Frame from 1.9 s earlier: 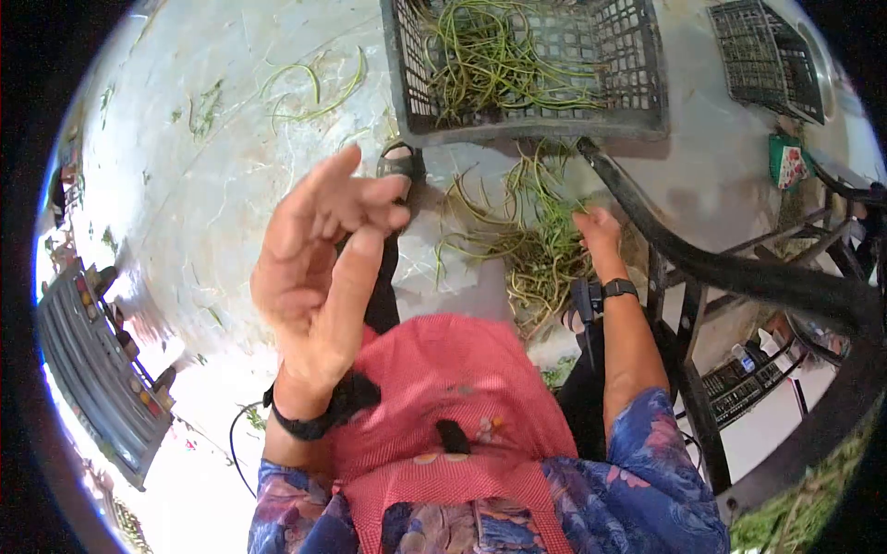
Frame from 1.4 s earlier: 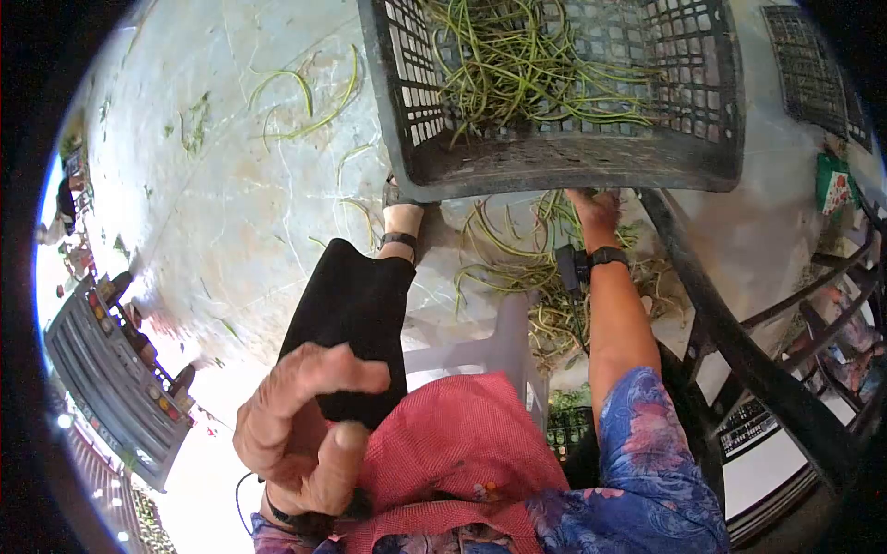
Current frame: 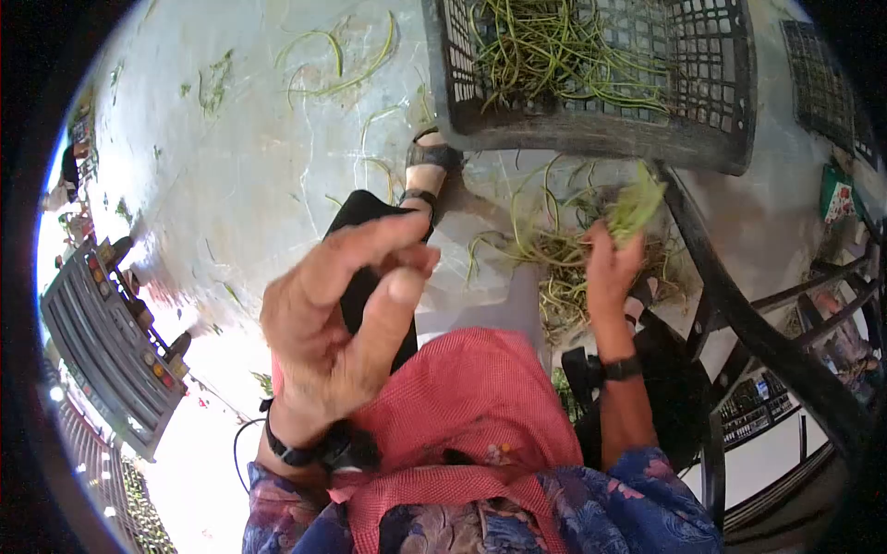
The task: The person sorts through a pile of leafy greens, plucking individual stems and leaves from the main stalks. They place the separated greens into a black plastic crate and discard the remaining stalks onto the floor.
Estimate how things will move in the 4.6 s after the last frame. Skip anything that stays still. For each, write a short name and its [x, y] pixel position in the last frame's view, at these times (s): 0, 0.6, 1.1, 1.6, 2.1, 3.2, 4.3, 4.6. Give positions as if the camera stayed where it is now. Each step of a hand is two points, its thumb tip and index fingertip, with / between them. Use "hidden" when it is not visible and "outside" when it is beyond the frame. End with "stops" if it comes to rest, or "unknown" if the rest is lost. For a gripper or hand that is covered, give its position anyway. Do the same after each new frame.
long curved green stem: [363, 75] [363, 75] [363, 75] [363, 75] [363, 75] [363, 75] [410, 72] [384, 101]
left hand: [404, 277]/[409, 224] [407, 263]/[418, 223] [432, 241]/[414, 201] [443, 247]/[424, 199] [464, 270]/[445, 224] [380, 119]/[381, 111] [428, 88]/[421, 89] [377, 82]/[384, 95]
right hand: [598, 227]/[611, 214] [670, 186]/[677, 178] [597, 154]/[596, 158] [595, 177]/[601, 172] [536, 144]/[538, 145] [560, 220]/[564, 215] [551, 216]/[553, 216] [549, 217]/[551, 215]

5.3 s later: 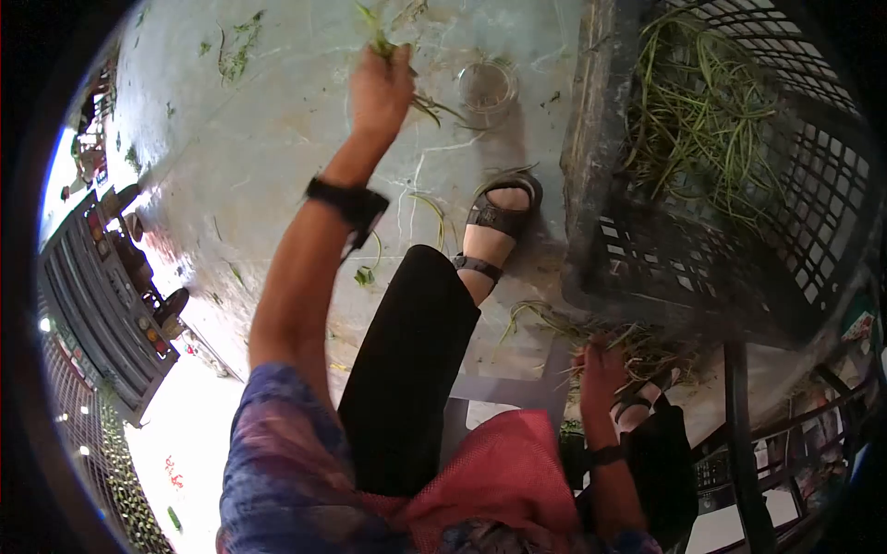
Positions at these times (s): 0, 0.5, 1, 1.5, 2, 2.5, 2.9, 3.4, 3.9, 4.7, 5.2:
short curved green stem: [437, 209] [437, 209] [437, 209] [477, 190] [572, 271] [501, 316] [498, 333] [497, 329] [527, 334] [569, 301] [586, 386]
hooked green stem: [538, 310] [538, 310] [538, 310] [538, 310] [538, 310] [538, 310] [538, 310] [549, 311] [708, 340] [647, 348] [686, 401]
bunch of thin yellowish stems: [596, 352] [779, 374] hidden hidden hidden hidden hidden hidden hidden hidden hidden
right hand: [589, 346]/[588, 343] [766, 438]/[819, 348] [666, 389]/[685, 362] [609, 389]/[608, 381] [615, 344]/[617, 335] [604, 304]/[620, 297] [641, 334]/[642, 331] [584, 342]/[604, 330] [674, 360]/[671, 358] [640, 368]/[650, 362] [662, 408]/[651, 402]

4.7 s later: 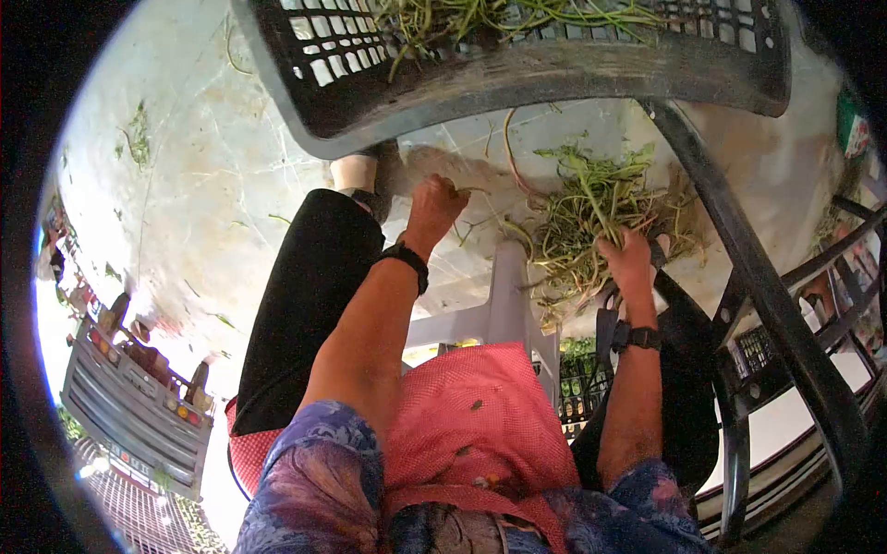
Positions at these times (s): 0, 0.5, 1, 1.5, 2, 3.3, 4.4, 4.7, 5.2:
short curved green stem: [468, 194] [484, 261] hidden hidden hidden hidden hidden hidden hidden
hooked green stem: [599, 215] [663, 253] hidden hidden hidden hidden hidden hidden hidden
left hand: [467, 196]/[450, 195] [532, 220]/[512, 208] unknown
right hand: [598, 240]/[611, 230] [633, 274]/[620, 272] [837, 192]/[810, 122] [548, 251]/[554, 232] [525, 194]/[537, 185] outside outside outside [615, 537]/[618, 516]

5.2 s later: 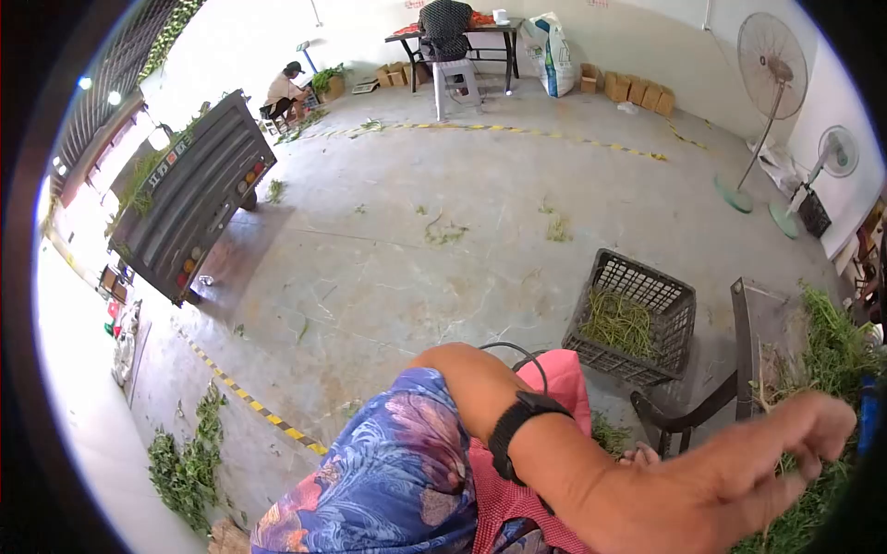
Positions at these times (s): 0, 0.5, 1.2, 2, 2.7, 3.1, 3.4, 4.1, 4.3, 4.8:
branching leafy stalk: hidden hidden hidden [798, 464] [798, 464] [798, 464] [798, 464] [793, 492] [791, 513] [771, 543]
right hand: [640, 450]/[637, 444] [649, 459]/[644, 454] [667, 532]/[679, 513] outside unknown

